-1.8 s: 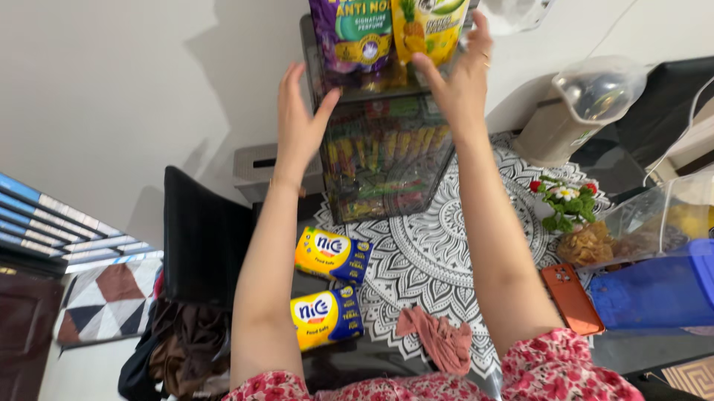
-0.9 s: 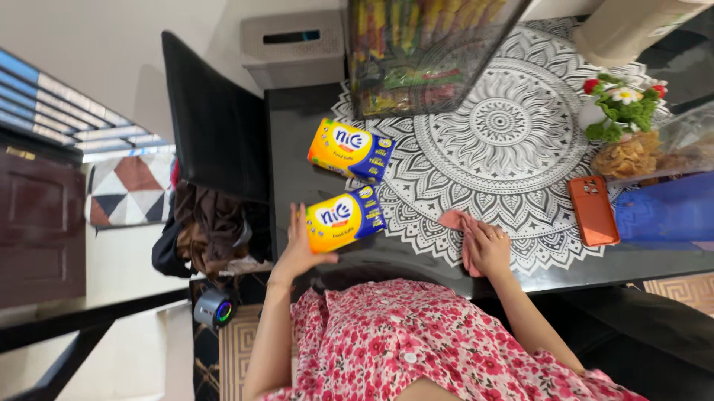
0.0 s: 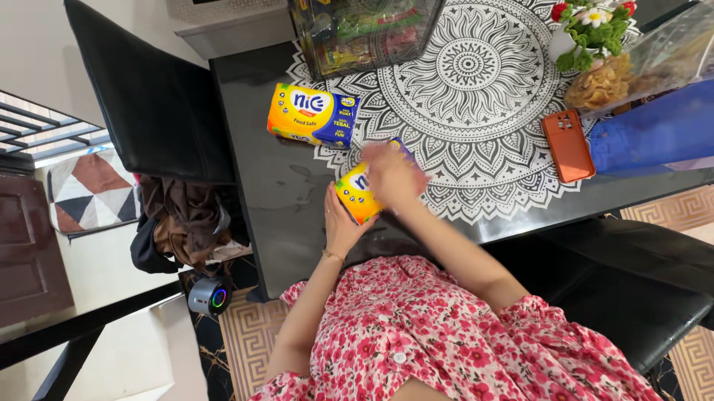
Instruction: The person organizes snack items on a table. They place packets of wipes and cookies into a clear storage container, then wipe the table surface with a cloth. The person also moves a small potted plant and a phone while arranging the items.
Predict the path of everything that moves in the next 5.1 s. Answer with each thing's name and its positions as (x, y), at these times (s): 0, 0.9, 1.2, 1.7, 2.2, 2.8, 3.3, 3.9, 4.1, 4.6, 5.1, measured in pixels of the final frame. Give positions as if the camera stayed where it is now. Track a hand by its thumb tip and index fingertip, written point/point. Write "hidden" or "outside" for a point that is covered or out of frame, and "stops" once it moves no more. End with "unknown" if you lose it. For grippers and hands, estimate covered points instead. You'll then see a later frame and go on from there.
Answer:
yellow and blue Nice tissue pack: (363, 187) (401, 175) (393, 171) (373, 160) (371, 174) (377, 184) (217, 67) outside outside outside outside
yellow and blue Nice tissue pack: (314, 116) (314, 116) (314, 116) (314, 116) (314, 116) (314, 116) (314, 116) (314, 116) (314, 116) (314, 135) (338, 171)
pink cloth: (415, 178) (404, 178) (387, 154) (368, 183) (409, 146) (404, 167) (415, 177) (412, 176) (413, 181) (410, 180) (362, 182)
left hand: (376, 218)/(331, 186) (363, 203)/(341, 183) (366, 202)/(344, 182) (350, 197)/(332, 180) (361, 214)/(350, 196) (372, 217)/(350, 191) (234, 131)/(205, 109) (219, 11)/outside (230, 30)/(197, 11) (296, 140)/(273, 125) (344, 206)/(297, 191)
right hand: (370, 174)/(364, 158) (382, 207)/(381, 180) (368, 179)/(357, 156) (354, 206)/(346, 185) (416, 122)/(399, 122) (399, 174)/(397, 143) (440, 163)/(439, 146) (437, 169)/(436, 157) (438, 173)/(437, 162) (435, 169)/(435, 159) (349, 201)/(339, 186)

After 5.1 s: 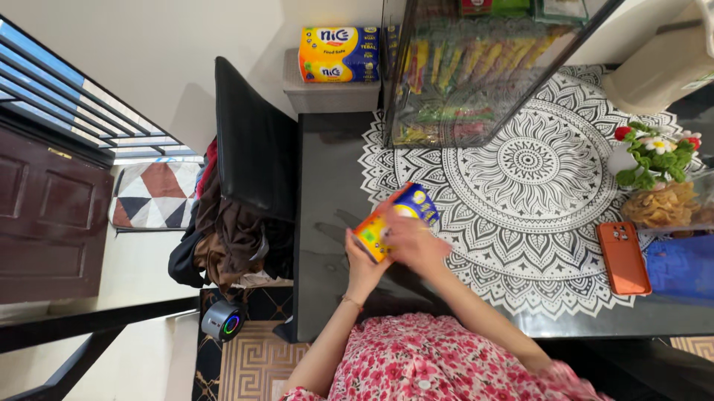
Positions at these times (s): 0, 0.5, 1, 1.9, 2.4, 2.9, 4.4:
yellow and blue Nice tissue pack: (393, 222) (405, 231) (365, 189) (324, 17) (333, 26) stops
pink cloth: (424, 237) (395, 226) (429, 223) (418, 222) (428, 232) (533, 213) (539, 157)
left hand: (390, 255)/(350, 232) (395, 269)/(379, 245) (354, 218)/(317, 198) (276, 6)/(281, 17) (329, 104)/(302, 94) (384, 253)/(373, 230) (477, 216)/(472, 188)
right hand: (397, 251)/(392, 235) (395, 234)/(391, 224) (429, 211)/(433, 196) (420, 218)/(418, 204) (426, 226)/(425, 208) (537, 193)/(551, 187) (538, 156)/(548, 139)

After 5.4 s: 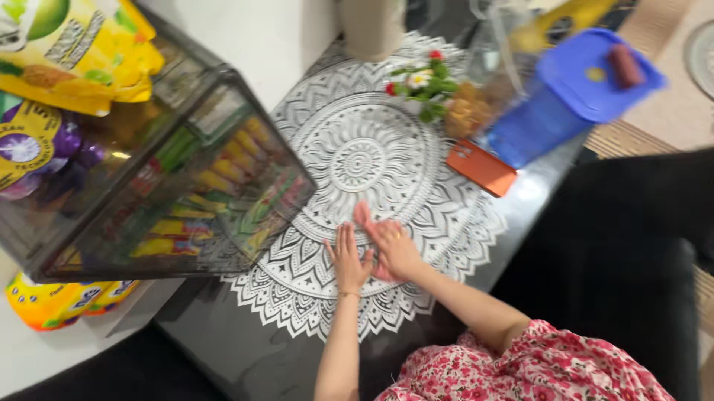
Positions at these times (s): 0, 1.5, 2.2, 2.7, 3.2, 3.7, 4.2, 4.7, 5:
pink cloth: (374, 239) (419, 339) outside outside outside outside (370, 346) (413, 263) (413, 263)
tall translucent blue container: (533, 120) (480, 214) (338, 304) (357, 305) (292, 312) (319, 258) stops
square blue lid: (597, 75) (501, 172) (323, 287) (331, 275) (332, 266) (383, 350) (386, 318) (380, 339) (372, 337)
small dark red tube: (625, 67) (521, 151) hidden hidden (329, 346) stops
clear zip bag of chips: (485, 84) (485, 84) (485, 84) (485, 84) (485, 84) (485, 84) (485, 84) (485, 84) (497, 93)
left hand: (373, 251)/(350, 227) (398, 316)/(377, 291) (297, 325)/(289, 313) (368, 341)/(335, 331) (356, 338)/(290, 317) (369, 366)/(362, 347) (356, 340)/(354, 325) (358, 343)/(331, 334) (346, 355)/(320, 348)
right hand: (379, 252)/(370, 222) (518, 235)/(536, 225) (382, 308)/(375, 289) (299, 240)/(318, 218) (329, 207)/(334, 204) (389, 307)/(389, 294) (380, 351)/(376, 344) (476, 134)/(515, 120) (518, 84)/(527, 75)

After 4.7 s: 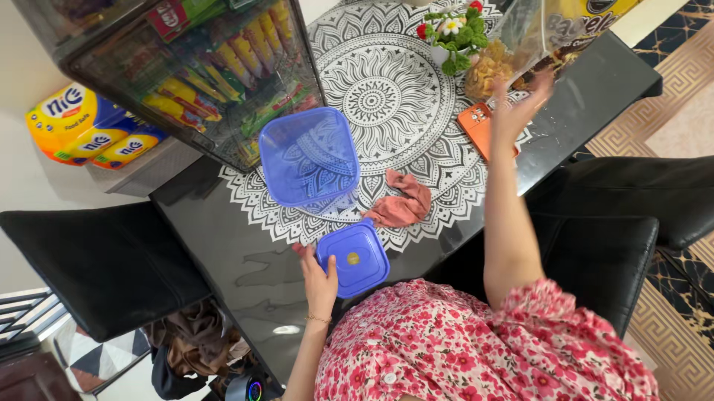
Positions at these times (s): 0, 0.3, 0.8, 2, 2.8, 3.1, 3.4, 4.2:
clear zip bag of chips: (513, 50) (521, 42) (419, 261) (332, 299) (334, 304) (272, 189) (315, 167) (330, 169)
yellow Bagelen snack bag: (580, 25) (580, 25) (580, 25) (580, 25) (580, 25) (580, 25) (580, 25) (560, 32)
left hand: (332, 256)/(309, 244) (319, 250)/(297, 237) (368, 287)/(326, 242) (324, 281)/(330, 290) (324, 329)/(310, 308) (275, 214)/(251, 185) (302, 196)/(290, 180) (301, 189)/(315, 154)
right hand: (490, 87)/(532, 79) (543, 31)/(554, 23) (464, 251)/(496, 210) (351, 301)/(326, 274) (383, 312)/(350, 281) (334, 186)/(296, 152) (340, 168)/(320, 148) (568, 8)/(569, 8)

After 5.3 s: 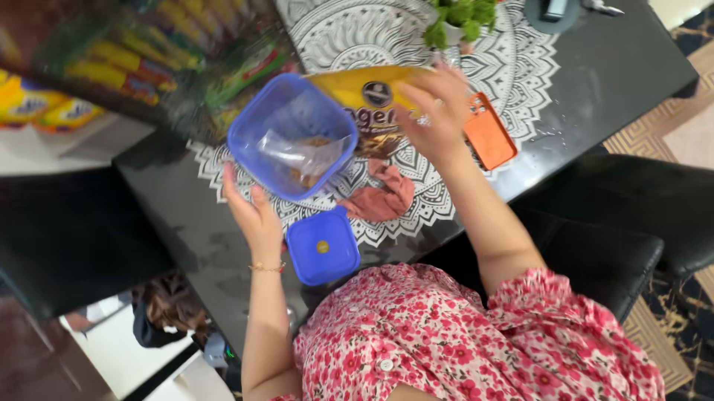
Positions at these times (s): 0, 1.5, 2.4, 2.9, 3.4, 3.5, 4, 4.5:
pink cloth: (382, 195) (479, 130) (591, 16) (646, 13) (522, 33) (523, 28) outside (480, 35)
yellow Bagelen snack bag: (374, 106) (365, 82) stops
orange phone case: (489, 134) (439, 120) (418, 111) stops
small potted flower plant: (461, 20) (461, 20) (461, 20) (461, 20) (461, 20) (461, 20) (461, 20) outside
grey-blue phone stand: (552, 11) (552, 11) (552, 11) (552, 11) outside outside outside outside
left hand: (259, 188)/(228, 169) (411, 214)/(411, 191) (450, 170)/(445, 144) (457, 169)/(453, 142) (458, 172)/(455, 145) (461, 172)/(458, 145) stops
right hand: (399, 107)/(405, 92) (497, 129)/(497, 113) (612, 12)/(607, 1) (645, 10)/outside (532, 31)/(546, 8) (534, 18)/outside outside (448, 57)/(498, 2)

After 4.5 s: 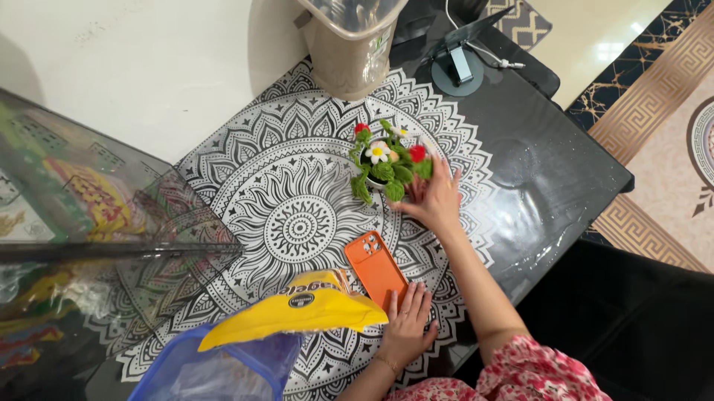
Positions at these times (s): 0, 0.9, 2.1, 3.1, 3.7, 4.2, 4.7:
pink cloth: (424, 178) (402, 109) (427, 158) (567, 180) (429, 290) (332, 387) (287, 378)
small potted flower plant: (387, 163) (355, 127) (342, 128) (342, 128) (342, 128) hidden hidden
left hand: (434, 322)/(426, 291) (433, 326)/(425, 295) (427, 331)/(419, 298) (426, 320)/(418, 286) (421, 347)/(419, 315) outside outside
right hand: (395, 205)/(435, 156) (392, 134)/(391, 111) (434, 167)/(422, 157) (550, 179)/(563, 166) (422, 304)/(423, 289) outside/(345, 390) outside/(287, 386)

